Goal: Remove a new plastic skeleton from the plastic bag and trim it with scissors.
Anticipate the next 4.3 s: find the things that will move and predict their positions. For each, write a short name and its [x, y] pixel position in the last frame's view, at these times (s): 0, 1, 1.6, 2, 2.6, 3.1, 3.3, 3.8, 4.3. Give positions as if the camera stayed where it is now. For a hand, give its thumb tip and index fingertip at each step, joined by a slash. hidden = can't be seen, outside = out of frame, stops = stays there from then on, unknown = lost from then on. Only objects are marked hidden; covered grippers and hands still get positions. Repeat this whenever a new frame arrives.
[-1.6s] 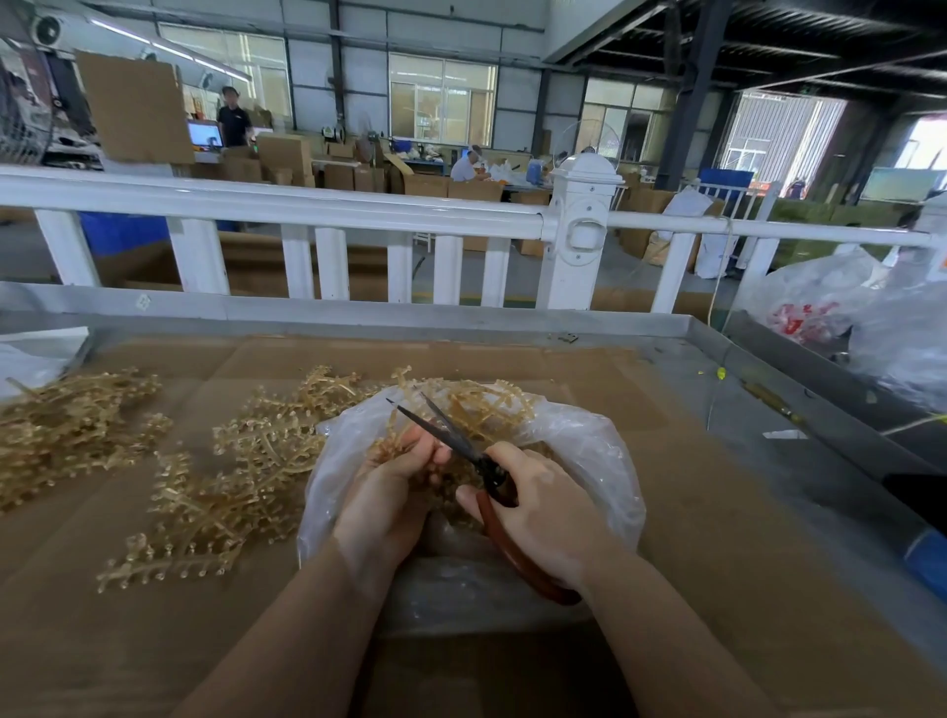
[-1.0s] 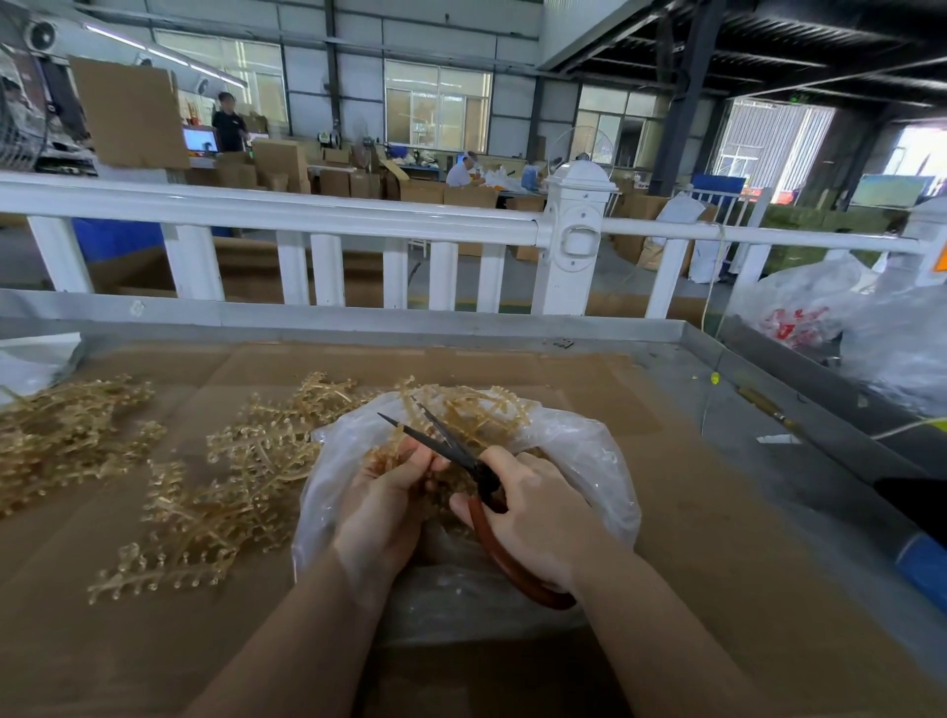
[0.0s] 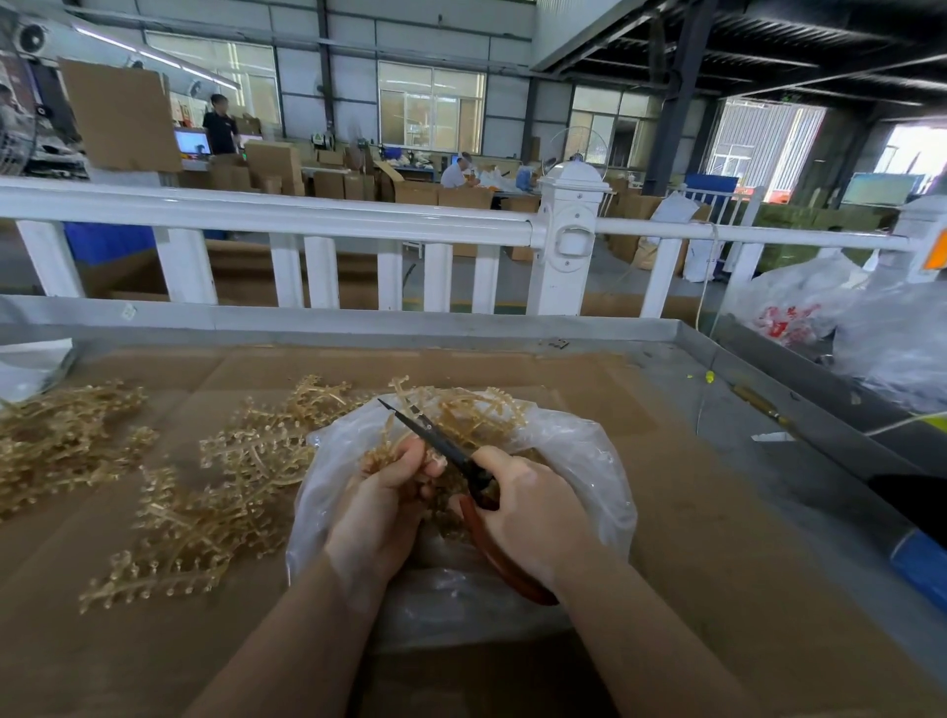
red-handled scissors: [475, 475] [478, 469] [478, 472] [476, 471] [476, 470] [474, 467] [475, 468] [479, 467] [513, 440]
golden plastic branch skeleton: [414, 457] [415, 459] [421, 462] [420, 464] [424, 464] [429, 461] [429, 462] [429, 463] [435, 453]
left hand: [431, 447]/[447, 438] [422, 437]/[446, 438] [428, 454]/[443, 449] [422, 454]/[438, 442] [438, 459]/[456, 444] [447, 457]/[465, 454] [447, 458]/[463, 456] [446, 459]/[455, 462] [455, 470]/[456, 445]
right hand: [449, 486]/[455, 460] [450, 487]/[465, 453] [455, 493]/[473, 454] [453, 493]/[471, 451] [462, 495]/[471, 456] [464, 503]/[475, 465] [466, 498]/[477, 466] [472, 495]/[480, 475] [494, 451]/[494, 425]

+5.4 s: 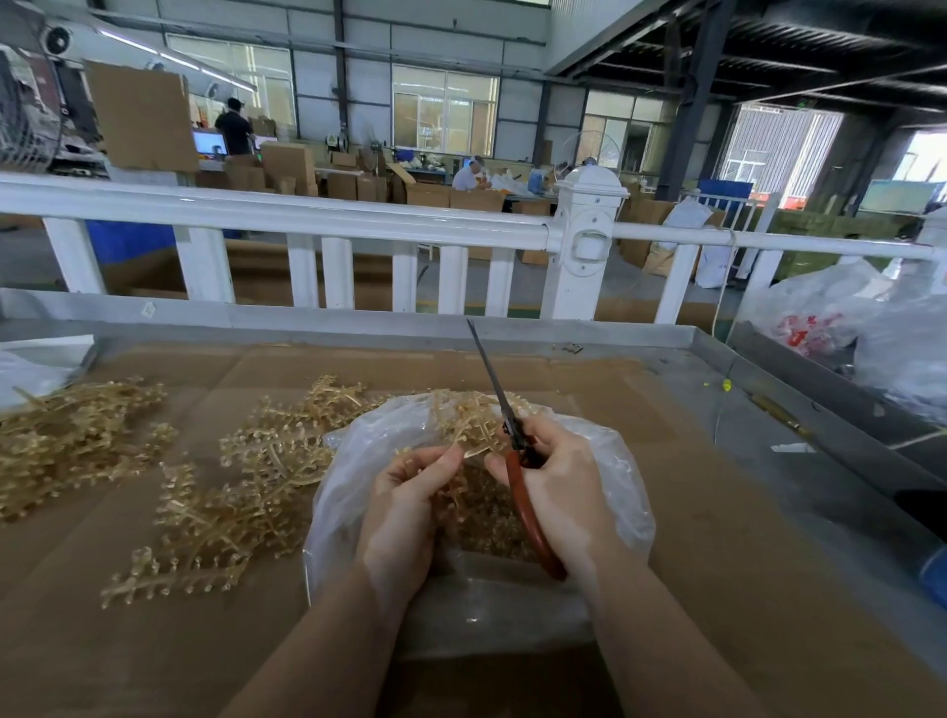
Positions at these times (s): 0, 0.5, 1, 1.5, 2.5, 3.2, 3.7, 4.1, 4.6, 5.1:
red-handled scissors: [518, 440] [516, 439] [539, 435] [530, 443] [501, 485] stops
golden plastic branch skeleton: [451, 454] [453, 450] [458, 454] [450, 452] [428, 451] stops
left hand: [467, 454]/[467, 454] [452, 454]/[453, 440] [484, 492]/[470, 426] [482, 495]/[457, 420] [457, 479]/[432, 409] [454, 476]/[423, 409] [462, 479]/[443, 416] [460, 480]/[433, 409] [449, 471]/[425, 417] [455, 475]/[434, 415]
right hand: [482, 453]/[491, 428] [489, 456]/[490, 430] [510, 444]/[518, 414] [495, 448]/[508, 423] [472, 504]/[483, 479] [468, 507]/[478, 466] stops

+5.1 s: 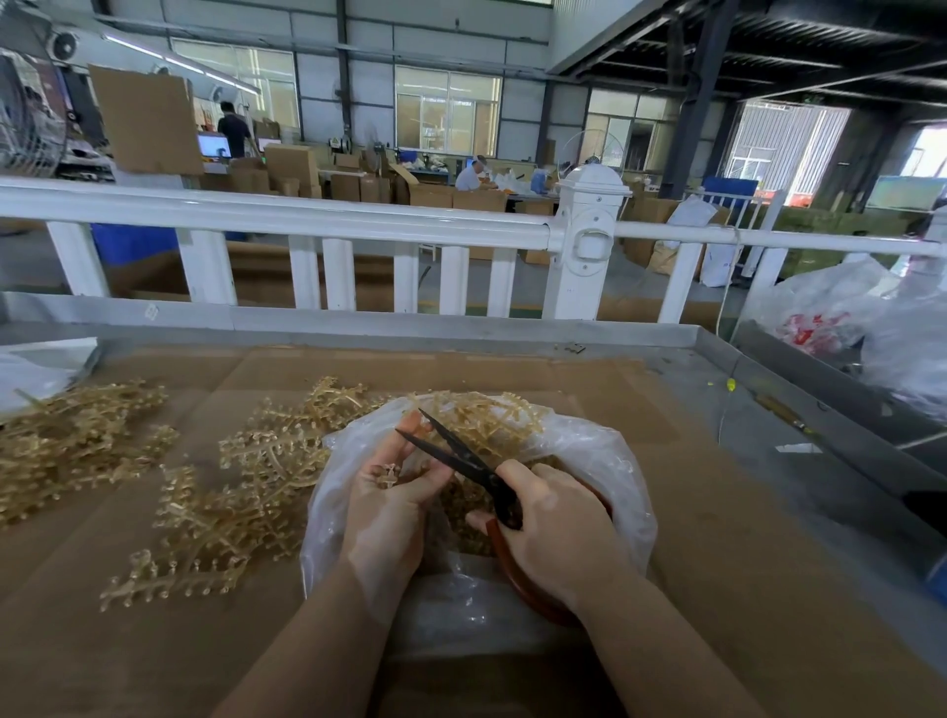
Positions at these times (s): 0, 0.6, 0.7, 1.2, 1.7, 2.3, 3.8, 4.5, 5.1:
golden plastic branch skeleton: [425, 456] [424, 455] [425, 456] [428, 457] [432, 457] [433, 456] [445, 462] [448, 463] [438, 471]
left hand: [455, 476]/[435, 416] [451, 474]/[431, 415] [452, 475]/[430, 414] [452, 476]/[419, 411] [453, 472]/[415, 415] [443, 463]/[431, 429] [443, 453]/[450, 444] [442, 454]/[457, 455] [424, 457]/[446, 454]
right hand: [465, 506]/[482, 471] [467, 509]/[484, 475] [468, 508]/[485, 473] [469, 512]/[485, 474] [475, 505]/[487, 469] [474, 505]/[488, 468] [471, 498]/[484, 472] [470, 485]/[490, 476] [472, 496]/[474, 452]

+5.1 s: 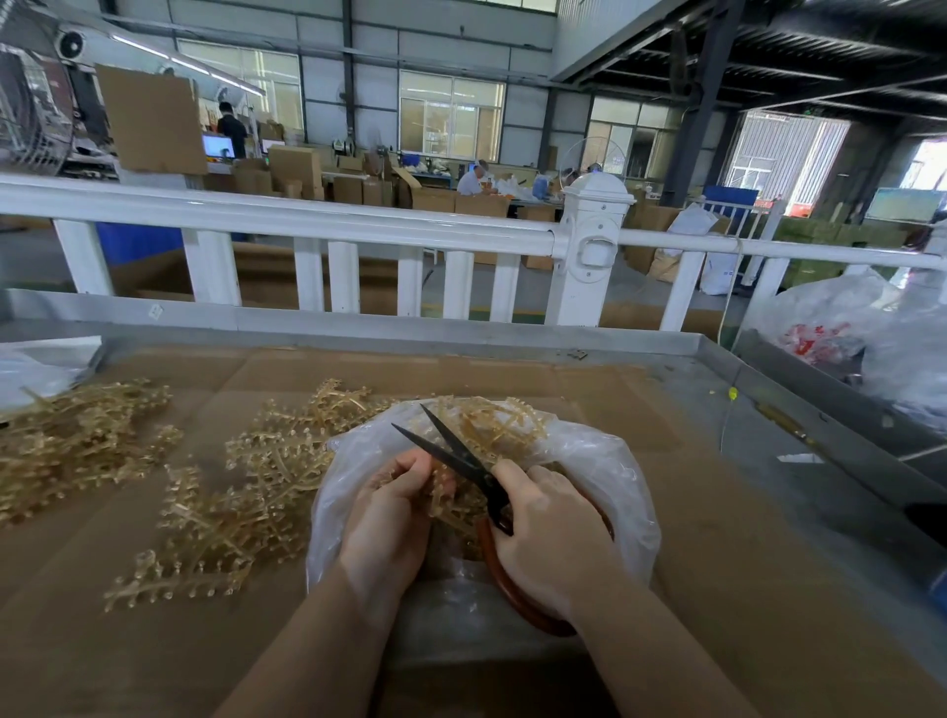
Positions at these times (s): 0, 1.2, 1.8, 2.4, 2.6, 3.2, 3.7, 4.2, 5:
right hand: [477, 501]/[479, 457] [483, 491]/[477, 447] [479, 495]/[480, 453] [489, 491]/[480, 444] [492, 486]/[480, 444] [478, 493]/[476, 465] [488, 501]/[483, 455] [479, 516]/[479, 475] [478, 503]/[479, 478]

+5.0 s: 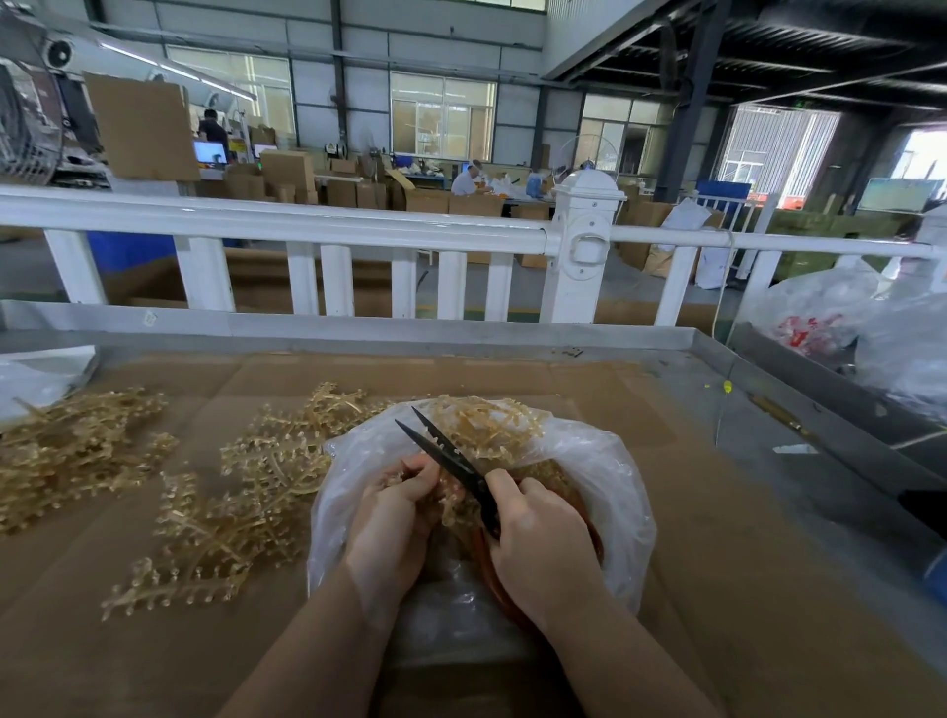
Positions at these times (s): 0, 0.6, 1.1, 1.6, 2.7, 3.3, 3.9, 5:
red-handled scissors: [479, 489] [482, 487] [482, 476] [503, 453] [505, 476] [497, 489] [496, 494] [496, 500]
golden plastic branch skeleton: [445, 481] [448, 482] [443, 470] [466, 452] [465, 448] [451, 445] stops
left hand: [440, 471]/[456, 459] [447, 470]/[450, 464] [445, 452]/[453, 454] [473, 476]/[449, 443] [461, 479]/[459, 455] [443, 476]/[419, 454] [433, 468]/[415, 434] [438, 471]/[420, 444]
right hand: [474, 503]/[474, 477] [478, 486]/[475, 477] [453, 478]/[463, 459] [484, 464]/[481, 440] [484, 478]/[488, 453] [467, 504]/[481, 475] [467, 515]/[480, 471] [461, 518]/[477, 482]

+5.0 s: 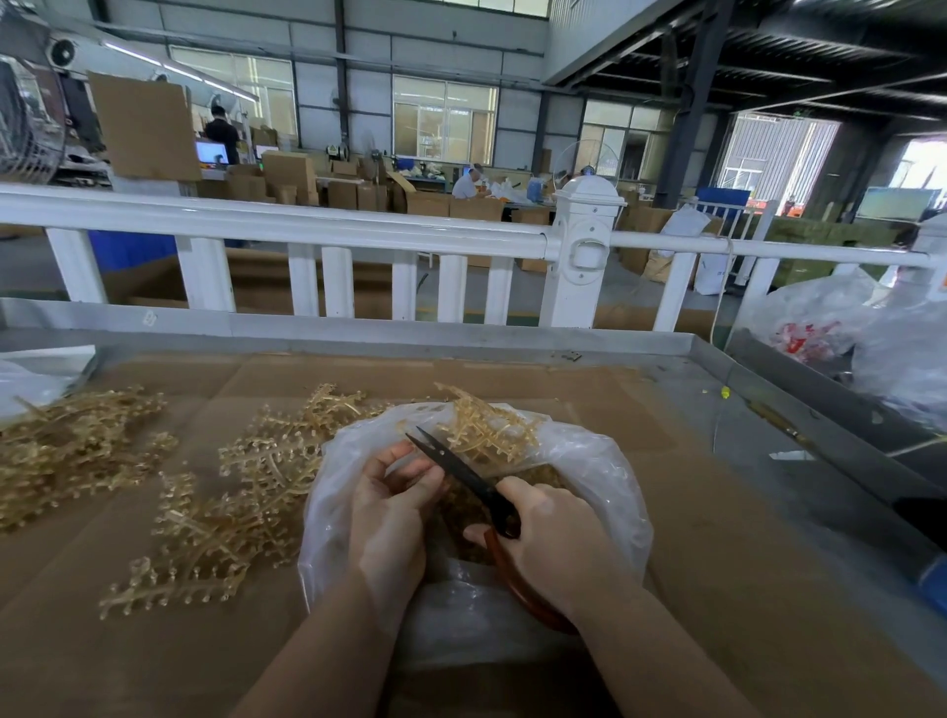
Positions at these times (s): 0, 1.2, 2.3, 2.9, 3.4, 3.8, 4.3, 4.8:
left hand: [438, 473]/[420, 445] [423, 461]/[428, 442] [429, 465]/[442, 446] [428, 469]/[445, 449] [429, 464]/[444, 448] [431, 466]/[441, 456] [435, 466]/[452, 465] [431, 461]/[451, 465]

